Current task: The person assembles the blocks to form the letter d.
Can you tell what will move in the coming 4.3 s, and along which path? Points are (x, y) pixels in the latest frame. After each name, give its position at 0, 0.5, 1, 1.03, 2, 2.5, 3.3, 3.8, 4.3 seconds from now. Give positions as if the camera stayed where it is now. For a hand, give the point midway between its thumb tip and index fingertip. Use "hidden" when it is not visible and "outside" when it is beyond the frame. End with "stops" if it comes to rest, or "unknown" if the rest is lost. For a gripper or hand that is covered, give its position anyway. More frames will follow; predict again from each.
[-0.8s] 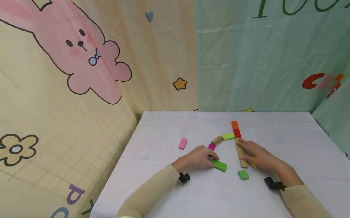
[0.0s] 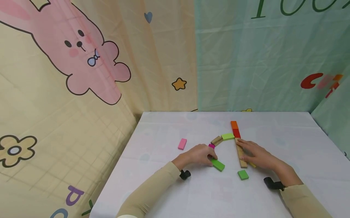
left hand: (215, 164) (215, 164) (215, 165) (215, 165) (213, 164) (213, 163) (199, 143) (192, 140) (186, 140)

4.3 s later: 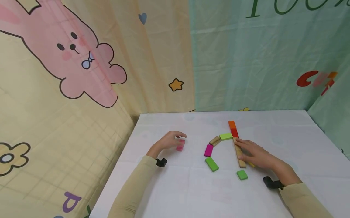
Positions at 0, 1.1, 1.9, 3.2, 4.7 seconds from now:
light pink block: (180, 146) (181, 145) (182, 145) (190, 141) (205, 146)
left hand: (184, 141) (182, 146) (183, 146) (189, 140) (204, 145)

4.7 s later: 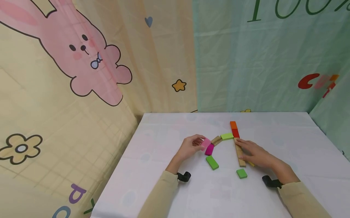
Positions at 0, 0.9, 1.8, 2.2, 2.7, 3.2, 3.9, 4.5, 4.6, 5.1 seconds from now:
light pink block: (206, 144) (218, 150) (225, 157) (227, 160) (227, 160) (226, 160) (226, 160) (225, 161) (225, 161) (226, 164)
left hand: (205, 144) (217, 150) (225, 156) (227, 159) (226, 159) (221, 152) (211, 151) (214, 154) stops

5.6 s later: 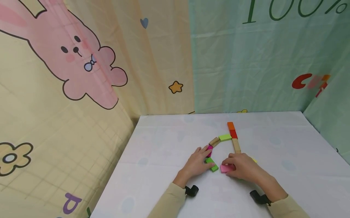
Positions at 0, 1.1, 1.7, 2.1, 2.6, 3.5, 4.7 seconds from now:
right hand: (223, 172) (220, 175) (220, 176) (221, 174) (229, 172) (239, 179) (237, 176)

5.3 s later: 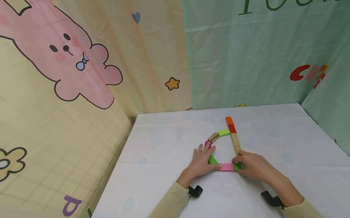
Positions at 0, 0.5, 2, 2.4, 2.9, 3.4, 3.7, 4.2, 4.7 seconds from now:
right hand: (235, 171) (235, 172) (241, 157) (246, 155) (250, 155) (248, 160) stops

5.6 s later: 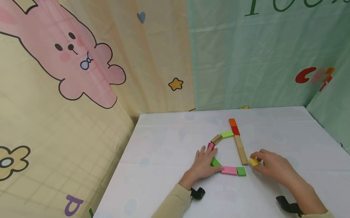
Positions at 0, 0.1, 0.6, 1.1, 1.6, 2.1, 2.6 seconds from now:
small yellow block: (254, 162) (254, 163) (252, 166) (250, 167) (248, 167) stops
right hand: (252, 166) (251, 167) (250, 171) (249, 171) (246, 170) (245, 170) (242, 168)

